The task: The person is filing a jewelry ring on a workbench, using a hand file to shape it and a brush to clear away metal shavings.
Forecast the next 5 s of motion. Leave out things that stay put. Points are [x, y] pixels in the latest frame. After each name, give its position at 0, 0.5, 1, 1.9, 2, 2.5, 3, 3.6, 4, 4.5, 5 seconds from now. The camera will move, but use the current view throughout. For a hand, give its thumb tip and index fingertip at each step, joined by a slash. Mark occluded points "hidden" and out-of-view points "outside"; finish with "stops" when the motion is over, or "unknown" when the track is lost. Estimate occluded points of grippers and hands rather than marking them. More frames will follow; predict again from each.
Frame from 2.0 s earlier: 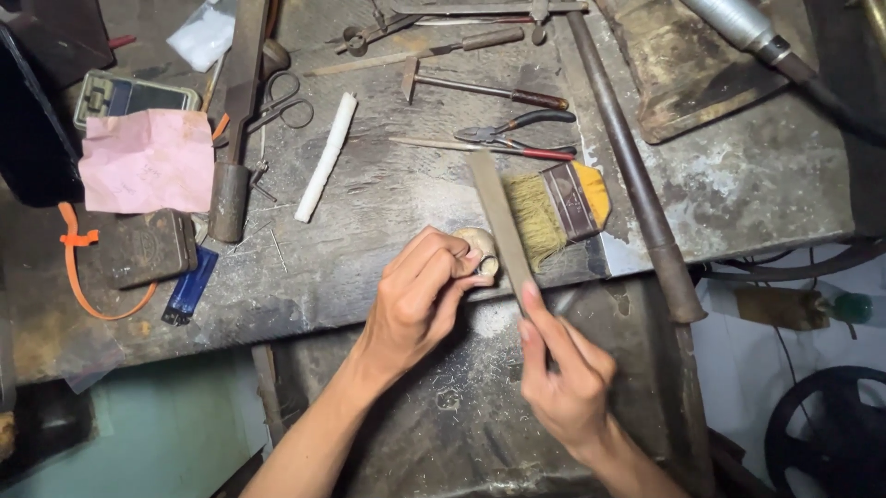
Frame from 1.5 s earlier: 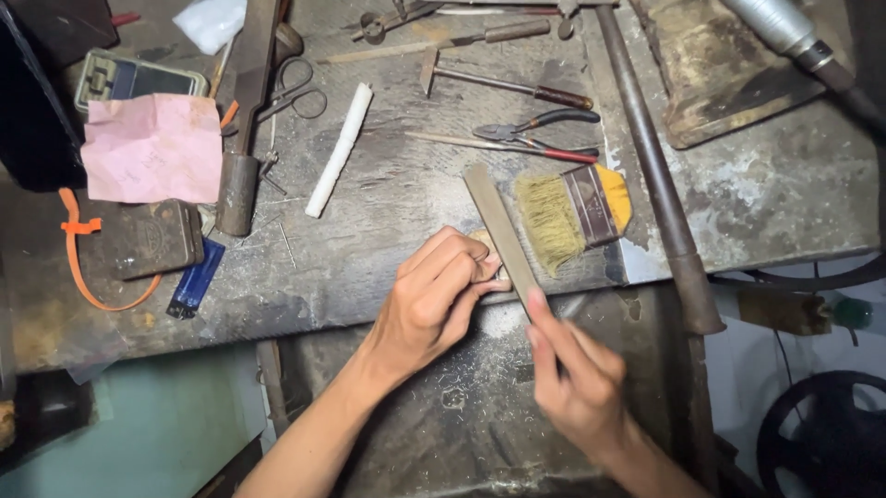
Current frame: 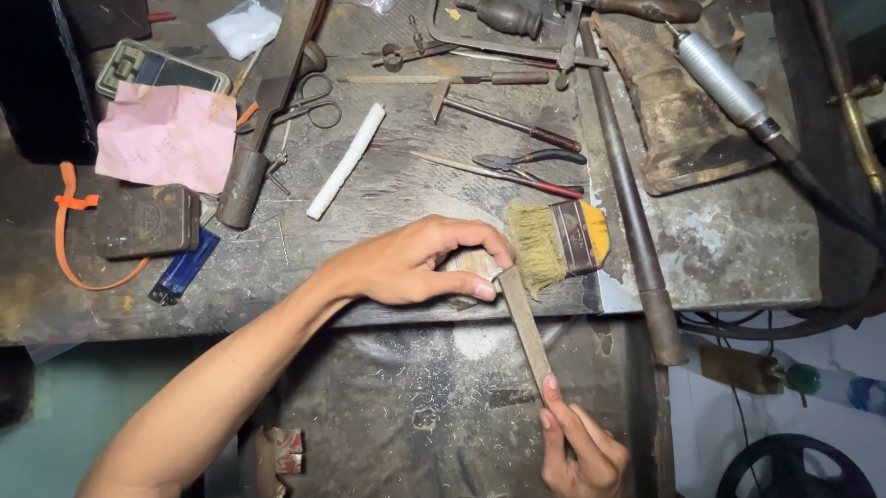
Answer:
large flat file with wooden handle: [534, 353] [524, 307] [509, 231] [478, 211] [505, 227] [526, 320] [526, 242] [487, 228] [547, 318] [491, 223] [539, 367]
right hand: [546, 410]/[548, 384] [536, 371]/[540, 337] [523, 312]/[527, 279] [503, 298]/[502, 258] [520, 311]/[528, 275] [534, 383]/[544, 349] [540, 324]/[545, 295] [510, 315]/[515, 274] [551, 389]/[567, 361] [513, 309]/[517, 269] [549, 421]/[551, 396]

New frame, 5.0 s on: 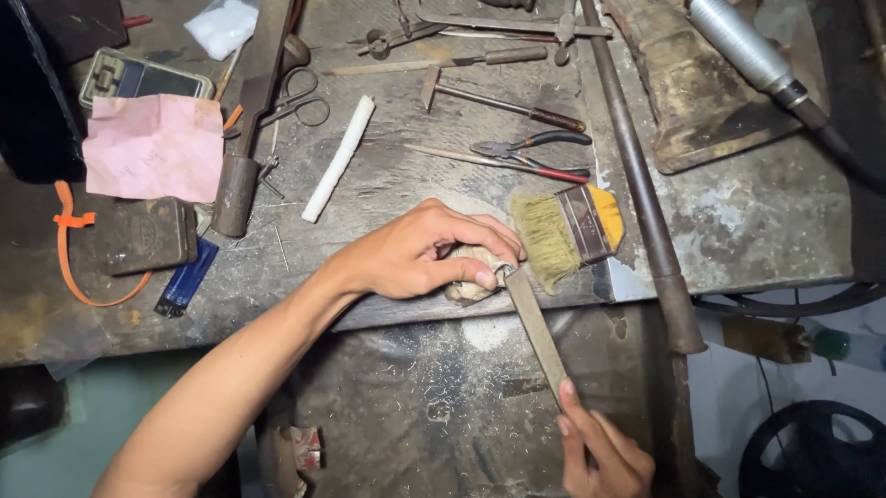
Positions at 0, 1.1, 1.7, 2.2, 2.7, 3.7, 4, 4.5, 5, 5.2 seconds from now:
silver ring with blue stone: [505, 274] [500, 282] [503, 268] [433, 301] [431, 369] [452, 366] [460, 377] stops
large flat file with wooden handle: [550, 360] [502, 250] [576, 380] [549, 408] stops
paintbrush with short yellow handle: [573, 227] [573, 227] [573, 227] [573, 227] [567, 221] [569, 222] [573, 217] [518, 372] [529, 395] [522, 376]
left hand: [498, 284]/[518, 268] [499, 286]/[525, 265] [499, 288]/[511, 259] [440, 328]/[430, 289] [437, 379]/[449, 341] [462, 391]/[465, 367] [468, 390]/[459, 388] [470, 383]/[475, 358] [435, 381]/[438, 392] [458, 396]/[480, 362]
right hand: [562, 412]/[563, 388] [522, 325]/[526, 288] [576, 439]/[601, 411] [562, 436]/[603, 389] [531, 272]/[567, 215] [509, 276]/[568, 209] [515, 265]/[582, 187] [493, 405]/[512, 368] [505, 422]/[534, 404] [506, 411]/[531, 388]

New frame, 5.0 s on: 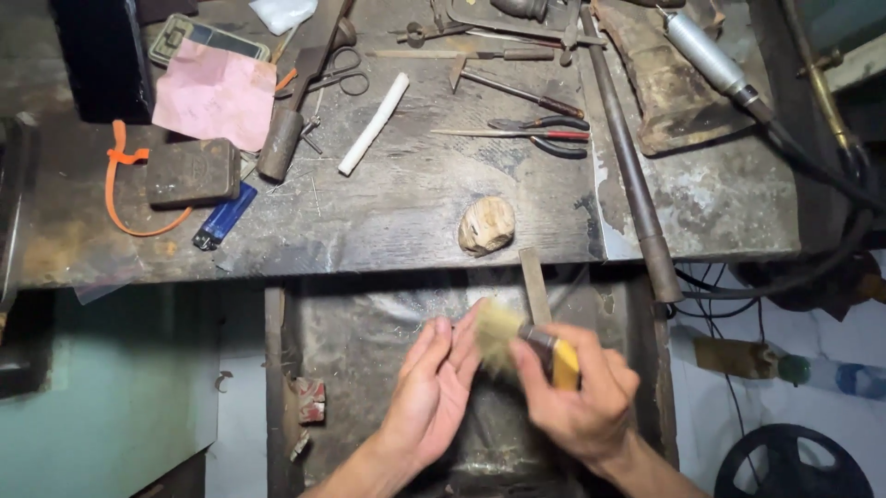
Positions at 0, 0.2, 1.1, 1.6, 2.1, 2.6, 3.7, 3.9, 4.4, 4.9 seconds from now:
silver ring with blue stone: [468, 324] [468, 326] hidden hidden [427, 35] [426, 208] [463, 271] [464, 254] [467, 270] [392, 248]
large flat file with wooden handle: [537, 297] [537, 297] [602, 203] outside [590, 14] [620, 83] stops
paintbrush with short yellow handle: [530, 342] [523, 328] [623, 273] [646, 39] [541, 86] [555, 79] [488, 162] [428, 131] [382, 128] [400, 199]
black-handled pliers: [536, 129] [536, 129] [535, 114] [457, 72] [455, 43] stops
thin red-handled needle file: [511, 134] [511, 134] [521, 112] [450, 69] [440, 45] [424, 57] stops
small jeweler's hammer: [515, 90] [515, 90] [522, 87] [458, 51] [451, 25] stops
slim file with brown handle: [464, 54] [464, 54] [464, 54] [453, 36] [437, 16] stops
left hand: [446, 324]/[449, 333] [465, 344]/[484, 320] [518, 76]/[500, 125] [406, 87]/[428, 64] [439, 60]/[427, 43] [433, 220]/[426, 218] [467, 277]/[469, 263] [445, 264]/[465, 252] [470, 283]/[474, 261] [406, 255]/[395, 233]
right hand: [514, 347]/[540, 331] [513, 343]/[536, 321] [626, 270]/[636, 261] [642, 25]/[683, 18] [575, 97]/[551, 93] [573, 87]/[549, 70] [521, 143]/[475, 161] [463, 128]/[413, 130] [416, 123]/[381, 126] [427, 189]/[398, 212]

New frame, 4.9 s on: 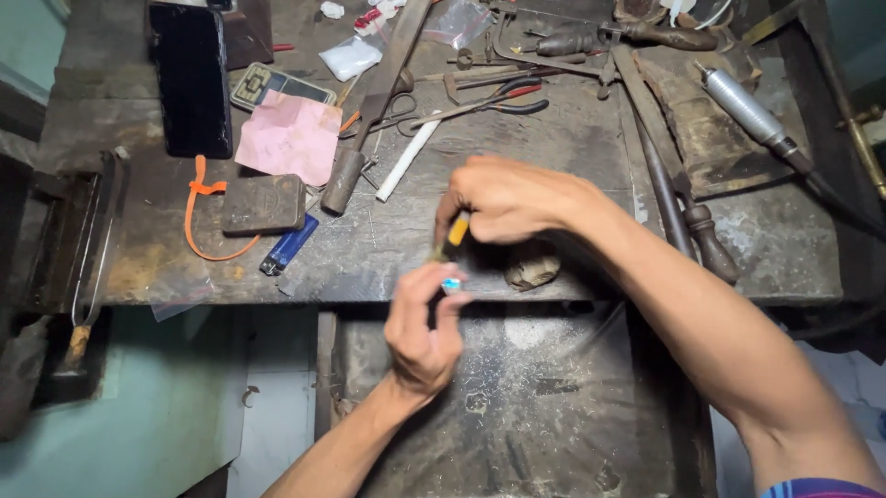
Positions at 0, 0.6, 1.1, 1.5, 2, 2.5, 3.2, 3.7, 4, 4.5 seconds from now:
silver ring with blue stone: [451, 284] [442, 265] [491, 287] [499, 291] [505, 296] stops
paintbrush with short yellow handle: [451, 235] [475, 222] [565, 214] [592, 232] [581, 311] [556, 191] [603, 225] [586, 324] [606, 170] [595, 283]
left hand: [464, 291]/[455, 270] [454, 270]/[441, 252] [504, 300]/[496, 275] [509, 304]/[505, 278] [515, 310]/[512, 284] stops
right hand: [482, 229]/[453, 249] [525, 207]/[464, 208] [607, 212]/[557, 232] [626, 236]/[575, 238] [630, 322]/[567, 312] [591, 195]/[546, 192] [644, 232]/[583, 229] [618, 328]/[554, 304] [638, 176]/[595, 151] [646, 309]/[598, 263]

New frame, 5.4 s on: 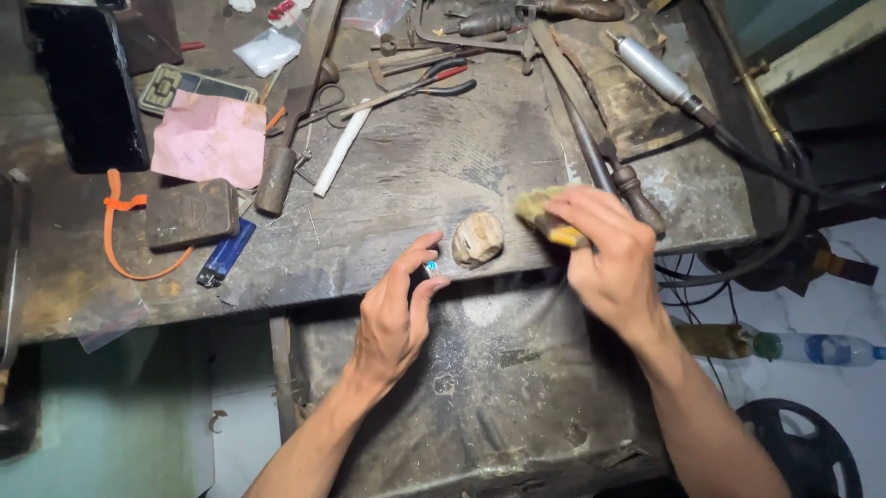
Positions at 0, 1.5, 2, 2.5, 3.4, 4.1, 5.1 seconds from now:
silver ring with blue stone: [432, 268] [417, 259] [420, 258] [402, 252] [373, 246] [362, 244] [304, 256]
paintbrush with short yellow handle: [551, 221] [541, 242] [492, 285] [512, 191] [432, 249] [407, 95] [383, 220]
left hand: [442, 277]/[436, 254] [430, 269]/[421, 247] [432, 266]/[425, 245] [414, 261]/[404, 241] [386, 251]/[373, 232] [371, 245]/[364, 230] [317, 256]/[304, 241]
right hand: [585, 239]/[546, 212] [582, 268]/[536, 236] [522, 314]/[480, 282] [507, 179]/[507, 138] [462, 309]/[408, 252] [434, 120]/[408, 87] [412, 232]/[406, 222]

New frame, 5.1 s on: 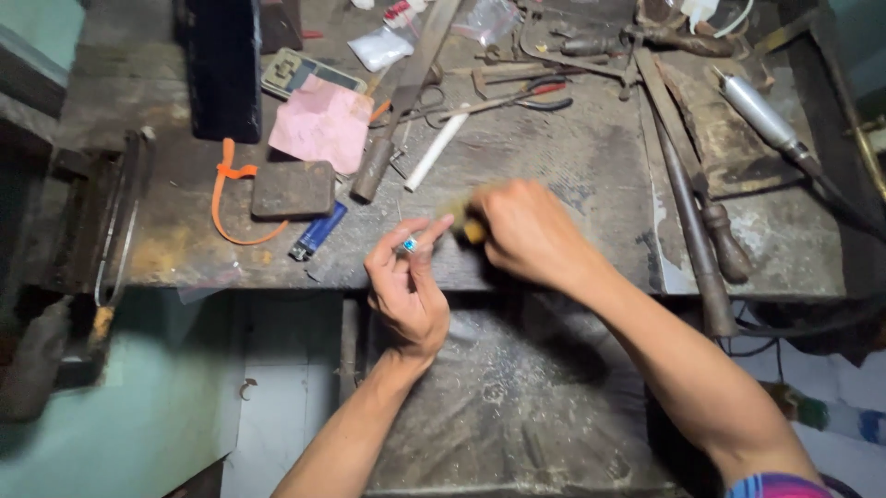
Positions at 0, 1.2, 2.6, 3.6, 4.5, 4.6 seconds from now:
silver ring with blue stone: [410, 245] [504, 280] [449, 300] [442, 304] [471, 315] [474, 317]
paintbrush with short yellow handle: [468, 221] [601, 332] [444, 396] [472, 314] [575, 458] [574, 416]
left hand: [423, 247]/[411, 230] [528, 282]/[508, 289] [455, 310]/[457, 307] [443, 310]/[445, 312] [474, 321]/[472, 325] [479, 322]/[476, 325]
right hand: [495, 237]/[490, 227] [621, 363]/[597, 317] [457, 409]/[473, 394] [467, 305]/[482, 325] [628, 458]/[570, 436] [596, 413]/[579, 414]

